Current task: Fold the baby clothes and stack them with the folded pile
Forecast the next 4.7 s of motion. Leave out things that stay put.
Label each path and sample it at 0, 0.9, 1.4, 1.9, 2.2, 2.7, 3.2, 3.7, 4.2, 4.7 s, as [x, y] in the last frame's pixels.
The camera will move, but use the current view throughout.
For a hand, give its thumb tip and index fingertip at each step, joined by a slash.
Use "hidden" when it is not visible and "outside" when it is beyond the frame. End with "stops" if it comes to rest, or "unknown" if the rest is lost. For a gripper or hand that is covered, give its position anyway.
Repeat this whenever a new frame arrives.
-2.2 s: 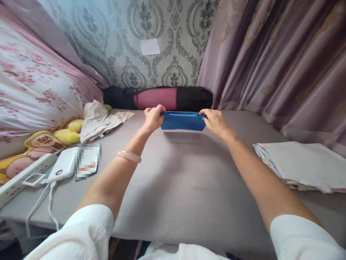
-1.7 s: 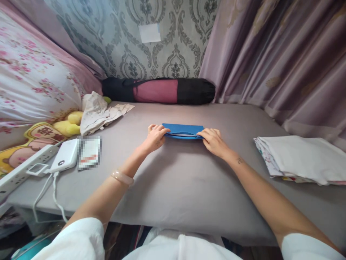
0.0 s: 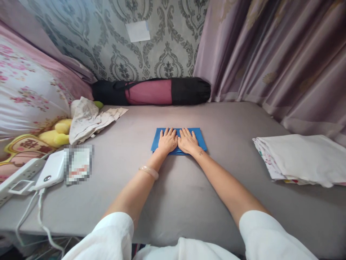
left hand: [177, 136]/[176, 130] [165, 133]/[159, 129] [177, 136]/[175, 130] [175, 134]/[170, 128] [175, 135]/[168, 129] [169, 134]/[162, 129] [164, 134]/[158, 130] [167, 134]/[161, 129] [161, 127]/[159, 124] [137, 125]/[144, 125]
right hand: [179, 137]/[180, 130] [193, 133]/[199, 129] [178, 136]/[178, 129] [183, 134]/[185, 127] [184, 136]/[186, 128] [190, 135]/[194, 128] [194, 133]/[198, 128] [190, 134]/[194, 128] [184, 136]/[188, 129] [174, 141]/[177, 133]

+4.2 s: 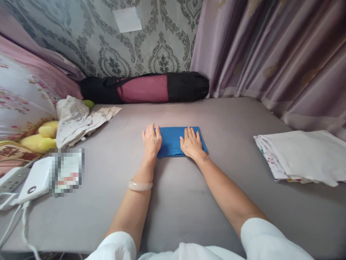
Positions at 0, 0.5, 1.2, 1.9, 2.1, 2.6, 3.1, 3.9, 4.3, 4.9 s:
left hand: [157, 127]/[155, 123] [131, 126]/[140, 125] [134, 132]/[135, 130] [129, 134]/[128, 132] [127, 133]/[127, 132] [154, 133]/[158, 128] [166, 137]/[170, 131] [170, 138]/[169, 130] [174, 140]/[169, 131] [154, 136]/[150, 138]
right hand: [182, 136]/[186, 128] [172, 142]/[175, 132] [159, 142]/[163, 134] [148, 139]/[152, 130] [146, 146]/[149, 137] [159, 136]/[161, 128] [169, 133]/[172, 127] [185, 134]/[190, 127] [183, 145]/[187, 135] [206, 134]/[203, 138]

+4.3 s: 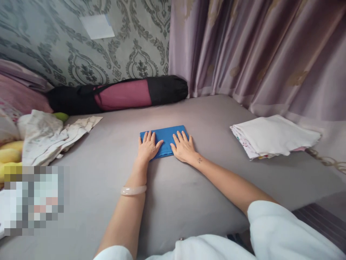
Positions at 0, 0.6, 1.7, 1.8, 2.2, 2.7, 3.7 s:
blue folded garment: [165, 141] [167, 143] [175, 144] [177, 142] [238, 128] [284, 125] [279, 133]
left hand: [162, 141]/[156, 133] [141, 141]/[138, 143] [155, 134]/[148, 134] [156, 133]/[149, 132] [212, 122]/[202, 122] [264, 125]/[256, 128] [273, 140]/[265, 146]
right hand: [172, 144]/[174, 135] [191, 131]/[189, 134] [187, 134]/[192, 134] [189, 133]/[193, 132] [251, 114]/[252, 116] [315, 108]/[311, 112] [307, 122]/[302, 121]

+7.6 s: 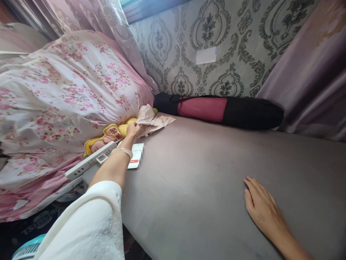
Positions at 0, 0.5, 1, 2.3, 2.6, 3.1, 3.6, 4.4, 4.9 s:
white patterned long-sleeve baby shirt: [151, 120] [162, 120] [186, 133] [238, 166] [245, 176] [243, 180] [249, 173] [247, 176] [255, 185]
left hand: [141, 125]/[140, 126] [155, 115]/[155, 115] [188, 125]/[187, 126] [228, 161]/[232, 157] [234, 160]/[232, 159] [236, 160]/[232, 162] [229, 158]/[222, 163] [215, 153]/[211, 155] [210, 156]/[208, 154]
right hand: [247, 191]/[244, 181] [247, 191]/[244, 181] [247, 191]/[243, 181] [272, 166]/[268, 167] [275, 175]/[267, 175] [246, 165]/[241, 166] [267, 158]/[267, 164] [271, 177]/[263, 174] [298, 184]/[282, 178]

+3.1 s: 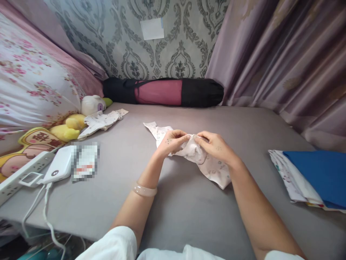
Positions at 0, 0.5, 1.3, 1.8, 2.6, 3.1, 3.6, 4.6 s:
white patterned long-sleeve baby shirt: [194, 150] [199, 143] [196, 145] [195, 147] [196, 125] [189, 116] [196, 130] [195, 128]
left hand: [189, 135]/[188, 138] [184, 135]/[181, 141] [173, 134]/[171, 136] [162, 137]/[163, 136] [154, 74]/[153, 76] [166, 80]/[164, 84] unknown
right hand: [197, 138]/[194, 139] [212, 128]/[213, 132] [214, 141]/[210, 141] [224, 142]/[217, 140] [260, 82]/[255, 90] [240, 87]/[238, 93] [244, 103]/[242, 107] [247, 86]/[244, 94]

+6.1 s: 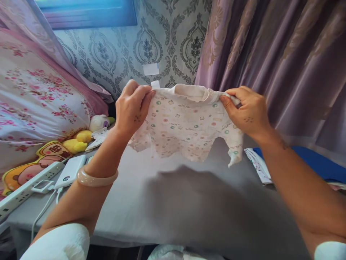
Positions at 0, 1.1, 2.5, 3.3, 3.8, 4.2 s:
white patterned long-sleeve baby shirt: [184, 125] [181, 165] [180, 161] [179, 157] stops
left hand: [153, 94]/[153, 93] [166, 136]/[165, 137] [168, 134]/[163, 137] [148, 153]/[146, 153] [142, 142]/[144, 137] [140, 149]/[141, 143]
right hand: [222, 97]/[219, 98] [194, 138]/[194, 138] [191, 135]/[191, 137] [219, 156]/[222, 158] [228, 140]/[226, 140] [231, 145]/[229, 144]

